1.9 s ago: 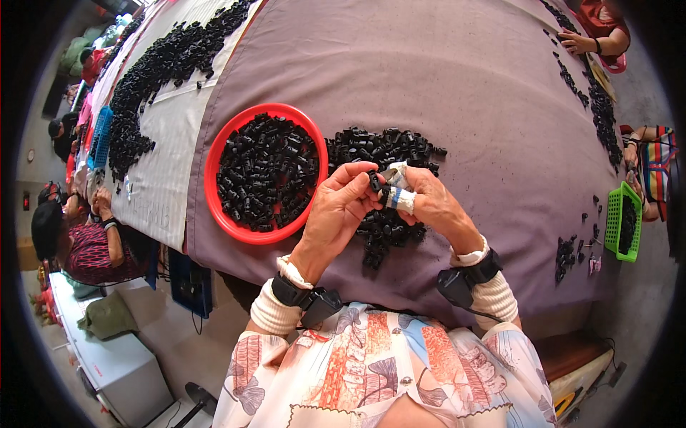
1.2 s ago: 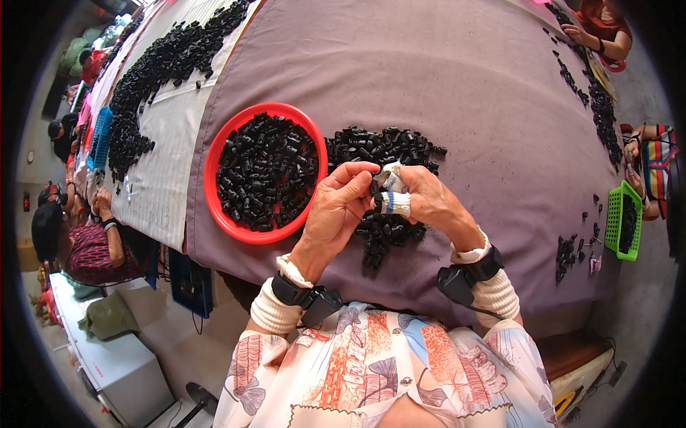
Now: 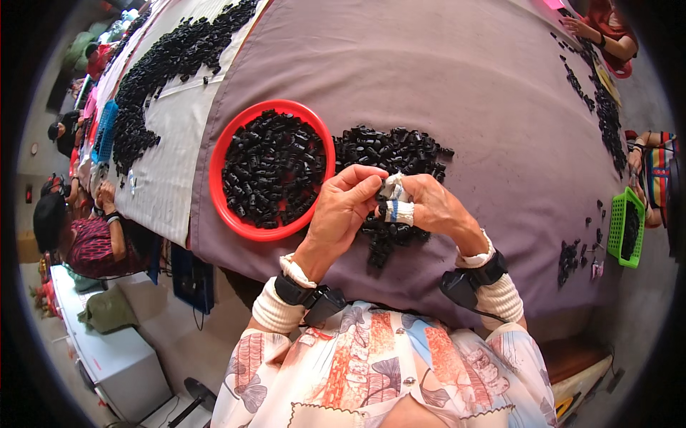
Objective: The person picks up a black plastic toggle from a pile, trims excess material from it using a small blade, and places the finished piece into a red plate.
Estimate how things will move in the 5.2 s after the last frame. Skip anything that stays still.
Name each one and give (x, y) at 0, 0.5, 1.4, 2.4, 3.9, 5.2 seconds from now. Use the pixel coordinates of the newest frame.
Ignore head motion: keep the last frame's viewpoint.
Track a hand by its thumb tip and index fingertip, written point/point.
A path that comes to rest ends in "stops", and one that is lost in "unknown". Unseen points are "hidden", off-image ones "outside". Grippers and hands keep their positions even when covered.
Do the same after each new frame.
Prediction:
small blade with white wrapped handle: (392, 190) (439, 158) (404, 164) (401, 173) (403, 174) (401, 188)
left hand: (374, 174)/(383, 170) (333, 172)/(330, 160) (378, 180)/(380, 168) (362, 170)/(373, 156) (377, 172)/(388, 161) (378, 173)/(389, 165)
right hand: (384, 213)/(391, 202) (433, 161)/(425, 167) (396, 182)/(393, 175) (388, 191)/(392, 185) (389, 199)/(400, 188) (391, 208)/(402, 197)

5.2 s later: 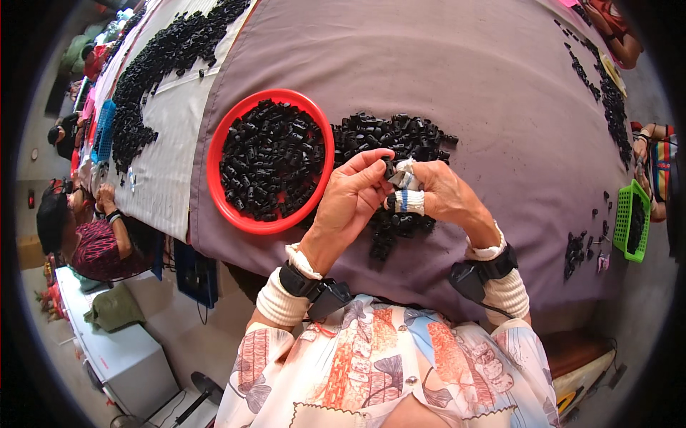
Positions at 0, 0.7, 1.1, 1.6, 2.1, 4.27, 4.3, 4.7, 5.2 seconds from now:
small blade with white wrapped handle: (403, 178) (409, 164) (411, 169) (405, 162) (400, 169) (419, 168) (421, 165) (434, 155) (429, 158)
left hand: (379, 163)/(390, 154) (383, 170)/(392, 153) (383, 169)/(392, 161) (365, 155)/(377, 147) (368, 159)/(383, 154) (306, 174)/(307, 165) (292, 172)/(292, 161) (379, 173)/(378, 163) (389, 172)/(388, 164)
right hand: (392, 199)/(404, 188) (398, 179)/(396, 178) (403, 183)/(402, 184) (394, 181)/(397, 174) (384, 193)/(393, 181) (410, 184)/(408, 180) (412, 180)/(409, 177) (426, 162)/(417, 163) (423, 165)/(417, 167)

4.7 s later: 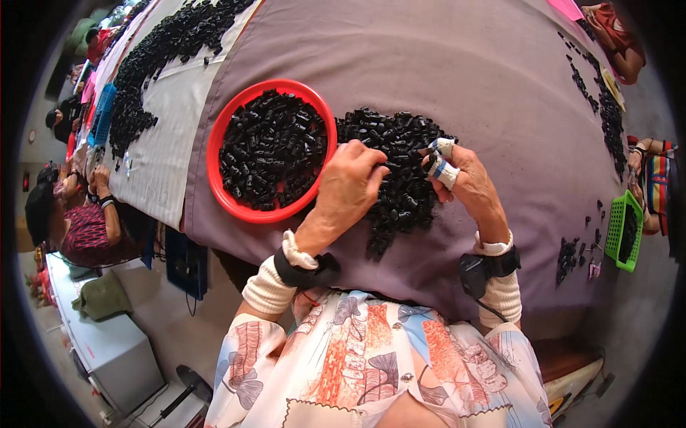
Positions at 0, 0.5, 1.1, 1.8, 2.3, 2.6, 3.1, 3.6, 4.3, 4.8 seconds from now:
small blade with white wrapped handle: (436, 153) (431, 156) (407, 161) (398, 166) (397, 169) (397, 175) (401, 170) (407, 173) (412, 164) (408, 170)
black plastic toggle: hidden hidden (380, 162) (380, 170) (381, 174) (383, 172) (385, 175) (385, 175) stops
left hand: (380, 168)/(381, 158) (390, 168)/(389, 160) (365, 162)/(375, 152) (367, 156)/(383, 150) (367, 159)/(385, 153) (371, 161)/(386, 155) stops
right hand: (428, 159)/(419, 160) (425, 162)/(419, 164) (392, 178)/(396, 173) (383, 188)/(394, 177) (384, 193)/(396, 180) (384, 197)/(400, 181) (387, 195)/(402, 182) (392, 198)/(403, 186) (399, 180)/(402, 180) (395, 186)/(395, 183)

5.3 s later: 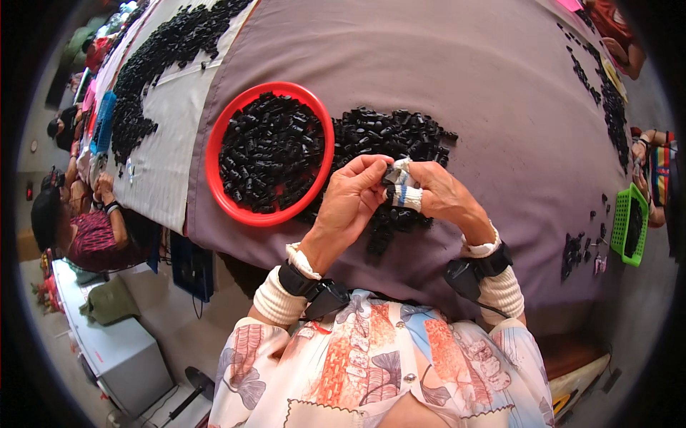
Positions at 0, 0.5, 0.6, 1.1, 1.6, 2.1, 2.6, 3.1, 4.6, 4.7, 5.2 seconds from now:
small blade with white wrapped handle: (398, 177) (416, 164) (415, 161) (433, 160) (433, 156) (432, 194) (432, 194) (432, 194) (432, 194) (432, 194) (417, 196)
red round plate of toggles: (270, 154) (270, 154) (270, 154) (270, 154) (270, 154) (268, 155) (279, 148) (219, 151) (258, 152) (258, 152) (269, 156)
left hand: (375, 159)/(389, 158) (282, 154)/(283, 150) (273, 156)/(274, 153) (259, 161)/(259, 153) (194, 188)/(190, 183) (225, 188)/(227, 187) (229, 173)/(232, 169) (180, 190)/(191, 178) (212, 182)/(219, 175) (213, 181)/(219, 174) (215, 194)/(220, 213)
right hand: (394, 196)/(399, 185) (409, 180)/(405, 170) (413, 175)/(406, 165) (428, 169)/(418, 166) (427, 162)/(420, 151) (369, 256)/(358, 240) (345, 311)/(338, 299) (325, 308)/(312, 299) (379, 330)/(375, 317) (381, 319)/(372, 308) (416, 193)/(428, 180)

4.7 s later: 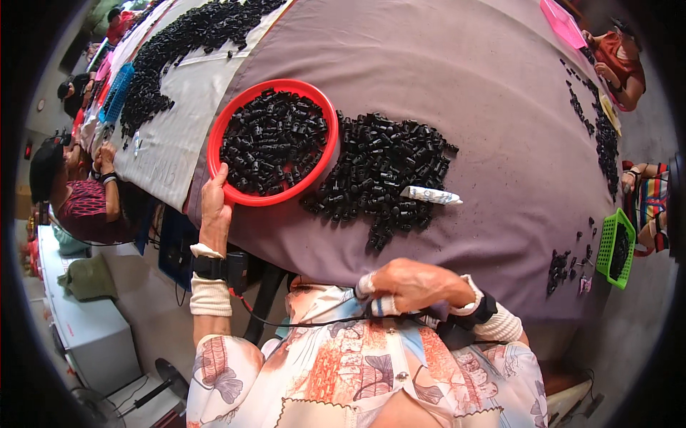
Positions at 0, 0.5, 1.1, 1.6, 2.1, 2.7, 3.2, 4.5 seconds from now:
small blade with white wrapped handle: (431, 196) (418, 198) (423, 205) (430, 207) (432, 140) (360, 224) (330, 305) (403, 234)
black plastic toggle: hidden hidden hidden hidden (372, 145) (317, 94) (271, 75) (335, 135)
left hand: (222, 163)/(228, 159) (224, 175)/(225, 195) (387, 187)/(385, 173) (392, 194)/(399, 183) (365, 139)/(372, 140) (303, 88)/(317, 88) (259, 73)/(270, 70) (322, 126)/(339, 122)
right hand: (377, 308)/(368, 298) (418, 195)/(429, 184) (431, 209)/(434, 200) (427, 207)/(436, 202) (427, 150)/(421, 149) (362, 238)/(355, 231) (341, 316)/(335, 307) (399, 252)/(394, 242)

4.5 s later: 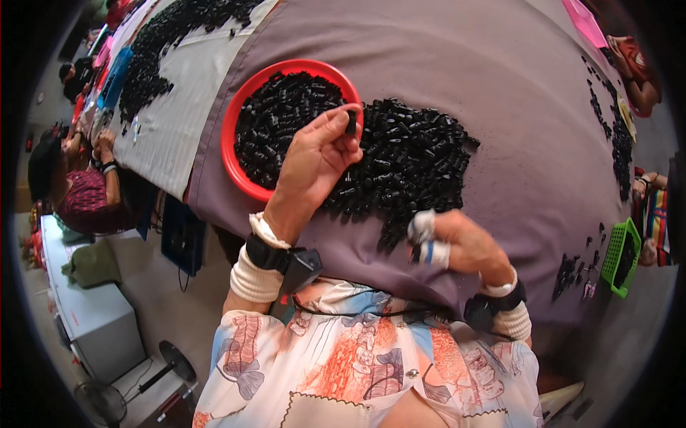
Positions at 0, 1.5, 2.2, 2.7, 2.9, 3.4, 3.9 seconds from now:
small blade with white wrapped handle: (420, 234) (423, 156) (429, 155) (432, 147) (428, 149) (426, 153) (423, 154)
black plastic toggle: (350, 123) (406, 157) (407, 154) (409, 150) (410, 153) stops
left hand: (336, 113)/(354, 108) (397, 142)/(413, 138) (396, 141)/(407, 136) (397, 141)/(408, 134) (397, 140)/(406, 134) (395, 140)/(407, 135) (399, 141)/(412, 138)
right hand: (415, 255)/(410, 243) (402, 178)/(413, 166) (408, 175)/(418, 165) (414, 163)/(419, 156) (413, 163)/(414, 160) (410, 167)/(409, 165) (404, 173)/(412, 167)

